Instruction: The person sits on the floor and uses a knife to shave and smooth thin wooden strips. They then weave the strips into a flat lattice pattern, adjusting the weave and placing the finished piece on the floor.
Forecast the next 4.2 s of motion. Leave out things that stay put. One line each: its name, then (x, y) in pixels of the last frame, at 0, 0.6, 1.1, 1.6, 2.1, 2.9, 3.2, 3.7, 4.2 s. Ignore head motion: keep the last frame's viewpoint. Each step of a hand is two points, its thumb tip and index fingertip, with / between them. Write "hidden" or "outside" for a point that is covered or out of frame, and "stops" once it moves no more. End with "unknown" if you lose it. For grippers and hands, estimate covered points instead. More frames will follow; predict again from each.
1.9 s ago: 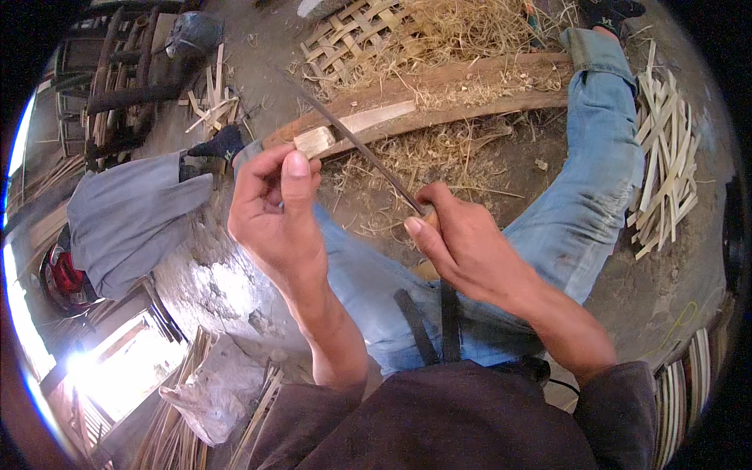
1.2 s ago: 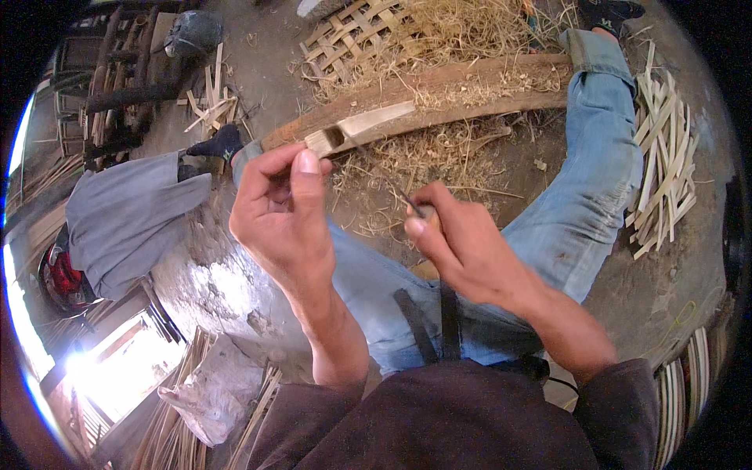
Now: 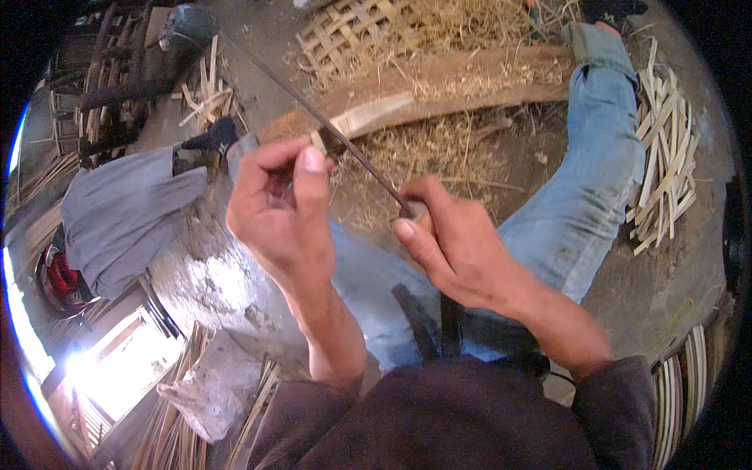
long knife with wooden handle: (356, 153) (367, 158) (338, 169) (343, 170) (362, 162) (370, 164) (352, 158) (366, 159) (378, 168)
pale wooden strip: (358, 117) (350, 122) (349, 130) (349, 127) (351, 116) (359, 127) (355, 118) (361, 122) (365, 125)
left hand: (305, 146)/(300, 141) (280, 154)/(278, 140) (289, 151)/(275, 149) (293, 137)/(275, 139) (309, 139)/(282, 138) (313, 137)/(284, 128) (302, 129)/(276, 117) (318, 132)/(289, 120) (322, 125)/(294, 117)
right hand: (401, 215)/(419, 195) (389, 216)/(409, 200) (376, 240)/(397, 214) (386, 238)/(410, 215) (414, 244)/(429, 217) (414, 246)/(429, 220) (405, 243)/(419, 216) (407, 237)/(423, 211) (409, 243)/(425, 216)

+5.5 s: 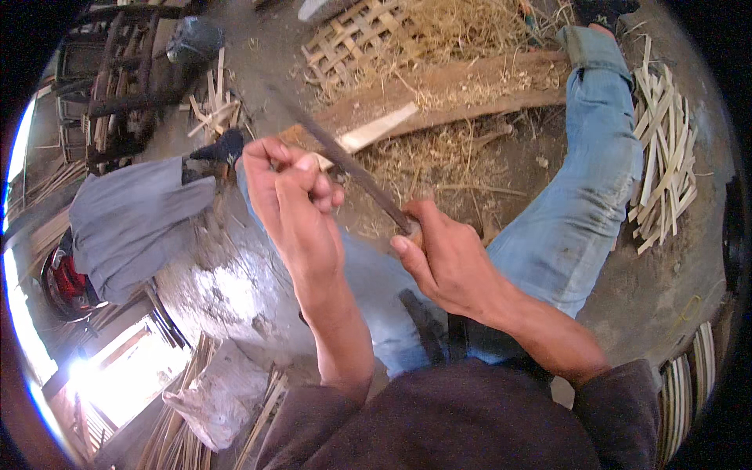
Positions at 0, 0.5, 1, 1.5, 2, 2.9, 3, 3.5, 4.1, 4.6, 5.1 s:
long knife with wooden handle: (358, 174) (352, 180) (381, 156) (355, 182) (356, 188) (363, 172) (362, 182) (346, 172) (358, 170) (354, 185) (432, 110)
pale wooden strip: (362, 136) (364, 144) (370, 139) (367, 149) (358, 145) (366, 135) (368, 148) (361, 132) (368, 137) (363, 153) (351, 147)
left hand: (302, 158)/(283, 152) (304, 169)/(281, 161) (301, 156)/(285, 155) (301, 167)/(281, 161) (307, 164)/(319, 174) (318, 156)/(329, 170) (314, 167)/(327, 176) (304, 146)/(313, 148) (348, 160)/(335, 149) (315, 182)/(307, 166) (310, 161)/(305, 170)
right hand: (395, 243)/(416, 222) (390, 250)/(412, 226) (405, 214)/(425, 200) (397, 249)/(415, 224) (406, 249)/(425, 228) (408, 245)/(431, 221) (410, 243)/(430, 220) (406, 246)/(423, 223) (405, 235)/(424, 213) (412, 242)/(432, 217) (470, 184)/(490, 170)

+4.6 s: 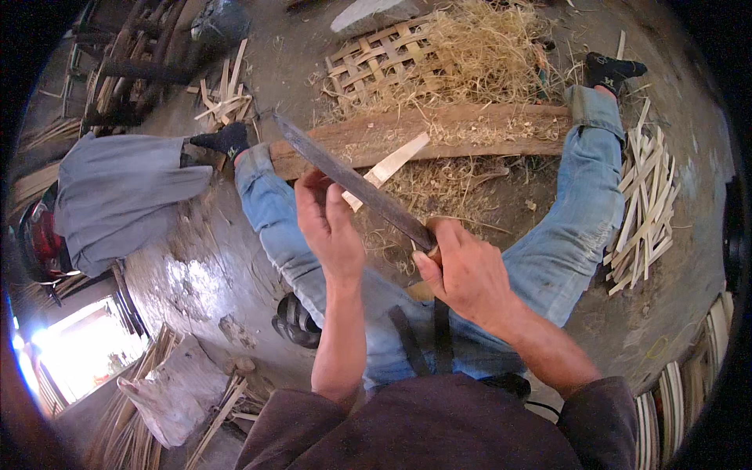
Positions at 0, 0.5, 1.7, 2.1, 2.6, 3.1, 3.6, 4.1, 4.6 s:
long knife with wooden handle: (370, 196) (452, 141) (429, 172) (370, 211) (369, 215) (368, 213) (388, 199) (398, 197) (387, 202)
pale wooden strip: (387, 168) (387, 160) (402, 159) (391, 168) (388, 169) (395, 166) (389, 165) (384, 165) (379, 173)
left hand: (338, 186)/(330, 169) (347, 164)/(336, 172) (353, 174)/(358, 178) (339, 193)/(341, 200) (336, 202)/(335, 206) (347, 200)/(344, 204) (344, 197)/(338, 201) (338, 204)/(332, 203) (329, 217)/(325, 218)
right hand: (417, 256)/(437, 237) (474, 212)/(492, 201) (449, 235)/(468, 229) (415, 289)/(430, 263) (414, 283)/(435, 265) (417, 271)/(435, 250) (419, 251)/(440, 240) (423, 253)/(438, 236) (417, 253)/(434, 241)

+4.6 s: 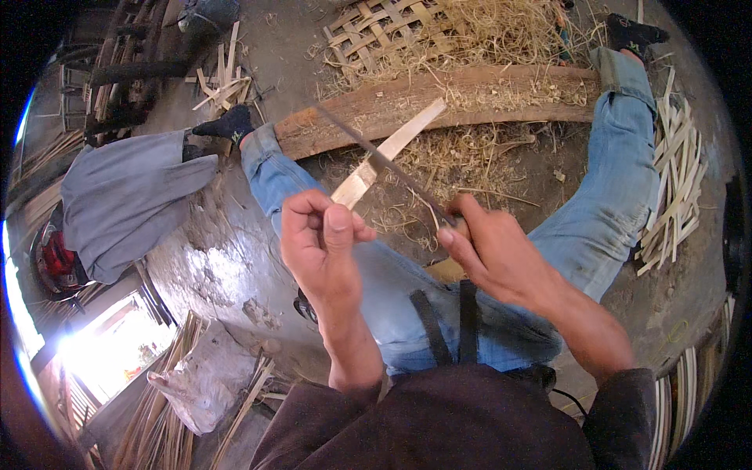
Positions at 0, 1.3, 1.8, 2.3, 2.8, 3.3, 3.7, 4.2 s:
long knife with wooden handle: (403, 177) (369, 226) (367, 225) (365, 217) (370, 200) (373, 197) (363, 197) (375, 202)
pale wooden strip: (389, 148) (387, 163) (392, 161) (388, 153) (388, 155) (389, 148) stops
left hand: (333, 205)/(331, 204) (326, 222)/(324, 219) (326, 217)/(317, 220) (327, 215)/(317, 219) (318, 199)/(308, 206) (313, 187)/(302, 195) (309, 195)/(294, 202) (307, 198)/(295, 201)
right hand: (439, 236)/(459, 220) (423, 289)/(445, 267) (422, 287)/(444, 262) (426, 276)/(448, 250) (414, 258)/(440, 230) (429, 257)/(452, 235) (411, 262)/(439, 236) (432, 258)/(454, 233)

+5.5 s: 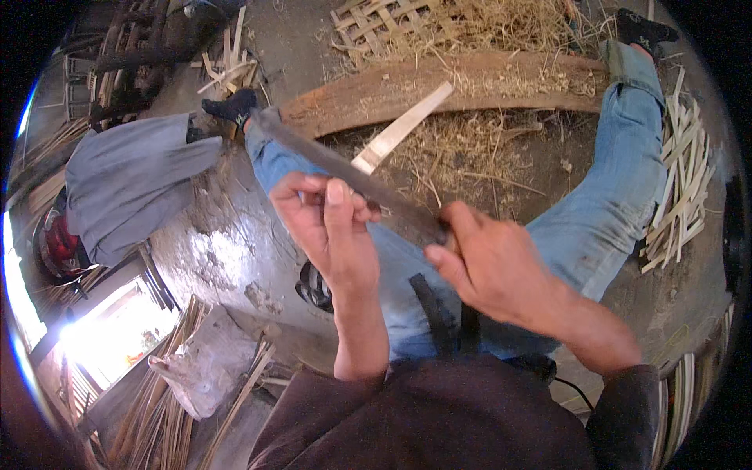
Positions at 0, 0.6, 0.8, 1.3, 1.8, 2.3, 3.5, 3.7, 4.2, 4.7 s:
long knife with wooden handle: (371, 189) (386, 185) (419, 181) (357, 198) (367, 178) (412, 155) (364, 194) (404, 178) (381, 201) (385, 181)
left hand: (333, 184)/(312, 182) (328, 192)/(307, 189) (328, 193)/(310, 188) (308, 183)/(295, 179) (316, 183)/(297, 169) (317, 174)/(296, 166) (324, 175)/(292, 172) (333, 169)/(298, 165) (326, 175)/(295, 168) (325, 183)/(296, 170)
right hand: (430, 249)/(458, 227) (444, 228)/(468, 209) (457, 246)/(479, 226) (419, 254)/(444, 228) (420, 243)/(443, 218) (443, 235)/(464, 214) (433, 239)/(460, 218) (453, 239)/(475, 215) (449, 248)/(473, 226) (440, 252)/(464, 229)

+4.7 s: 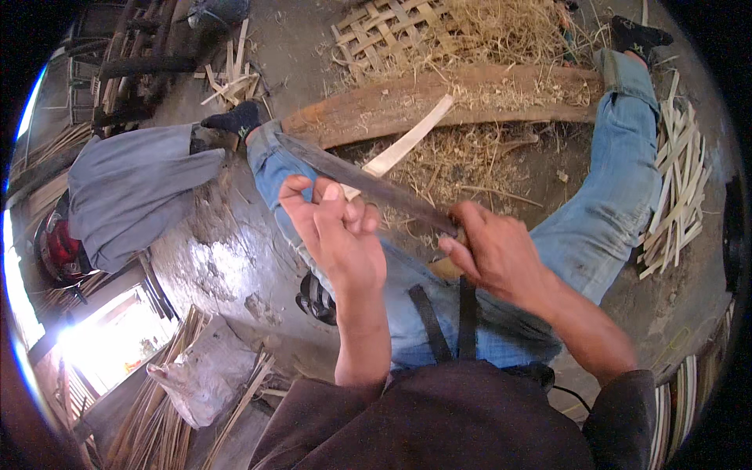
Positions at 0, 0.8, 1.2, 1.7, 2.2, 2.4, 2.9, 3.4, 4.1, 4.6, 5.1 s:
long knife with wooden handle: (385, 193) (398, 195) (429, 172) (417, 177) (402, 170) (381, 170) (376, 194) (371, 208) (469, 167) (496, 135) (510, 127)
pale wooden strip: (399, 148) (399, 144) (400, 142) (395, 147) (393, 148) (392, 150) (384, 152) (392, 152) (429, 128) (438, 130) (442, 132)
left hand: (328, 194)/(302, 181) (337, 189)/(303, 178) (330, 189)/(303, 175) (330, 198)/(302, 189) (326, 199)/(307, 195) (326, 207)/(301, 199) (316, 198)/(323, 204) (327, 201)/(343, 211) (356, 200)/(365, 204) (458, 213)/(438, 209) (448, 189)/(434, 186)
right hand: (438, 260)/(461, 238) (452, 247)/(471, 229) (457, 240)/(478, 224) (454, 246)/(472, 230) (431, 230)/(451, 215) (411, 228)/(435, 212) (419, 248)/(442, 232) (430, 256)/(453, 237) (477, 203)/(493, 198) (492, 178)/(500, 174) (504, 170)/(511, 172)

